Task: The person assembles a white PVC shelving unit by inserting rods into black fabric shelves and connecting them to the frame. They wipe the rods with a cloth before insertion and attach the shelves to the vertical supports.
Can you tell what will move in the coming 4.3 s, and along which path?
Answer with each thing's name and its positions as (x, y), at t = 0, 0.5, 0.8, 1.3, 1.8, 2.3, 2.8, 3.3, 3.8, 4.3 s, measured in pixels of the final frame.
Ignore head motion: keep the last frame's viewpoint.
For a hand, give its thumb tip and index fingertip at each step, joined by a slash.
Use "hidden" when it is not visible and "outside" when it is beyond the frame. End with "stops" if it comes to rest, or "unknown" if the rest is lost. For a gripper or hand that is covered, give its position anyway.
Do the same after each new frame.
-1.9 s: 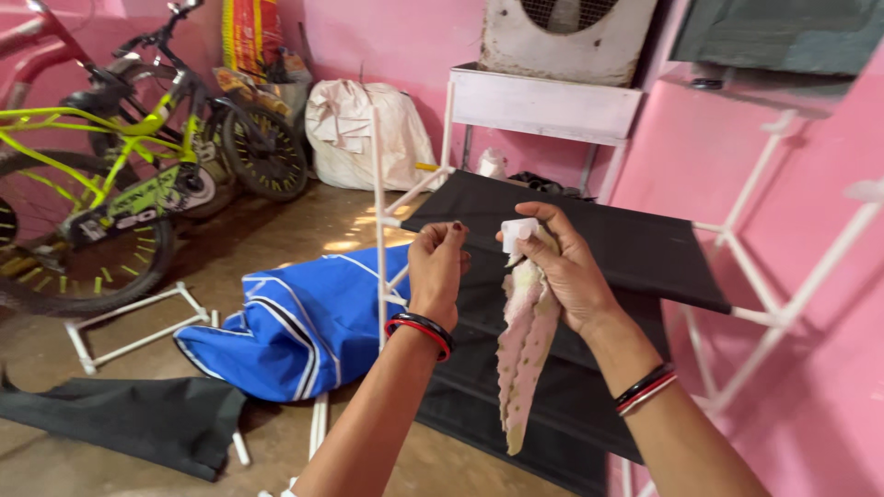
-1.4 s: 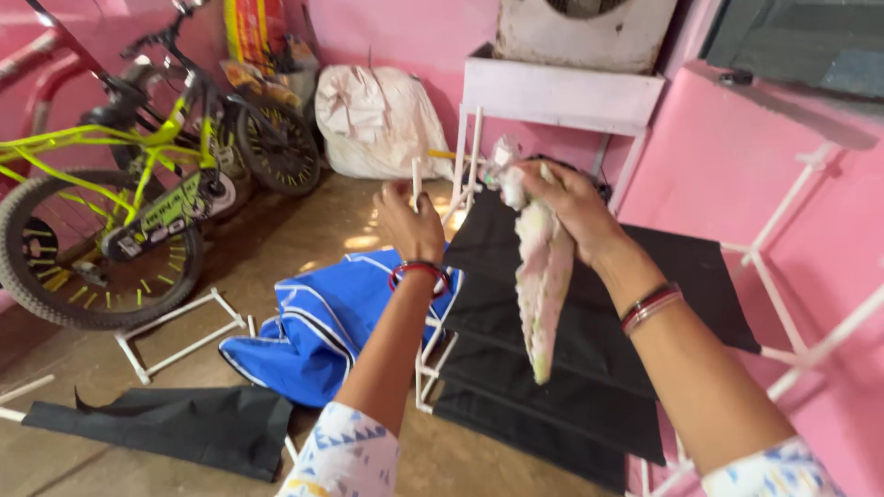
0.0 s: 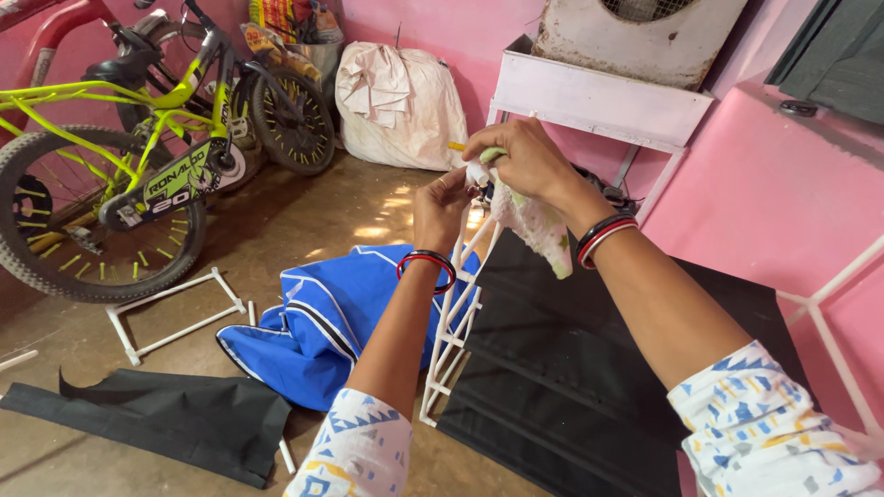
white cloth with green stars: (530, 221) (516, 220) (522, 253) (479, 247) (478, 250) (498, 255) (507, 270) (493, 341) outside outside
white plastic pipe connector: (477, 173) (476, 158) (475, 157) (475, 154) (475, 153) (477, 157) (480, 167) stops
left hand: (471, 193)/(472, 170) (468, 191)/(471, 168) (466, 190)/(472, 169) (468, 186)/(471, 169) (465, 185)/(468, 165) (468, 184)/(470, 172) (455, 191)/(448, 186) (482, 281)/(489, 263) (358, 483)/(364, 477) outside
right hand: (497, 160)/(463, 153) (494, 158)/(464, 135) (508, 159)/(510, 145) (468, 159)/(481, 143) (469, 165)/(480, 151) (472, 165)/(484, 162) (526, 159)/(532, 180) (492, 289)/(495, 263) (416, 472)/(417, 454) (386, 490)/(395, 472)

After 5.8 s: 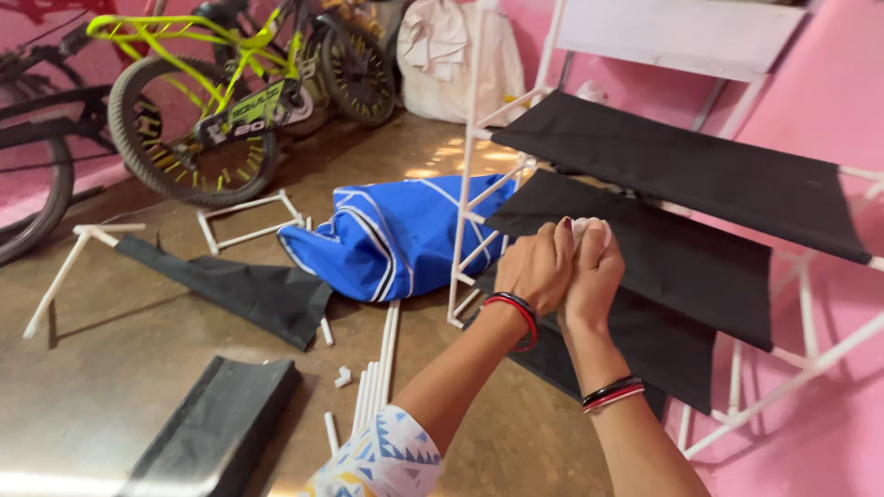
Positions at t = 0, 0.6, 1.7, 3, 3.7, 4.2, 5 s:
white cloth with green stars: (586, 231) (620, 252) (593, 358) (585, 269) (609, 281) (622, 239) (598, 260)
white plastic pipe connector: hidden (609, 244) (573, 281) hidden (582, 239) (587, 231) (598, 215)
left hand: (567, 226)/(558, 243) (596, 242)/(585, 257) (575, 247)/(573, 251) (568, 221)/(599, 251) (577, 227)/(595, 233) (609, 241)/(613, 234) (590, 218)/(600, 215)
right hand: (594, 221)/(573, 229) (625, 246)/(603, 249) (586, 270)/(582, 272) (601, 257)/(602, 219) (658, 235)/(648, 235) (607, 254)/(637, 215) (620, 241)/(637, 195)

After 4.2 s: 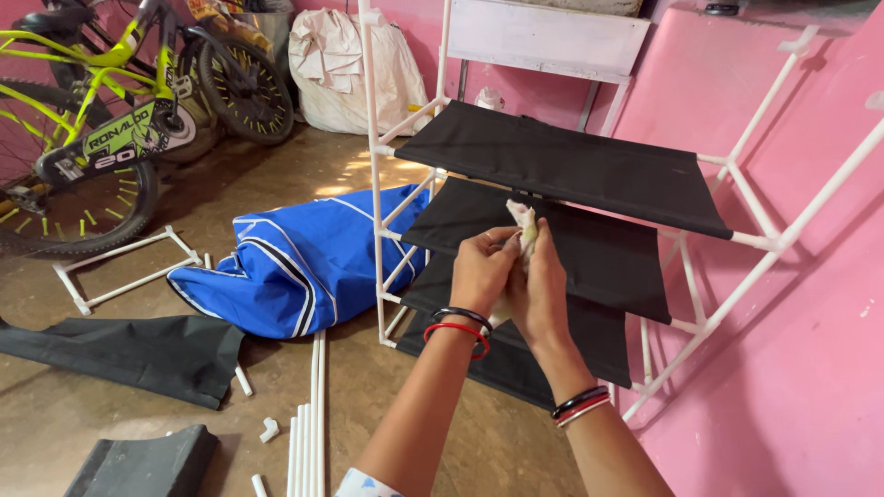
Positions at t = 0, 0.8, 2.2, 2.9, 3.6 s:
white cloth with green stars: (522, 242) (502, 267) (536, 265) (518, 200) (490, 157)
white plastic pipe connector: (492, 235) (498, 220) (497, 234) (495, 125) (501, 73)
left hand: (512, 244)/(515, 236) (491, 224)/(500, 219) (491, 224)/(503, 219) (495, 118)/(496, 116) (493, 33)/(496, 62)
right hand: (511, 258)/(532, 217) (519, 246)/(528, 200) (536, 228)/(543, 205) (534, 108)/(516, 124) (496, 93)/(507, 106)

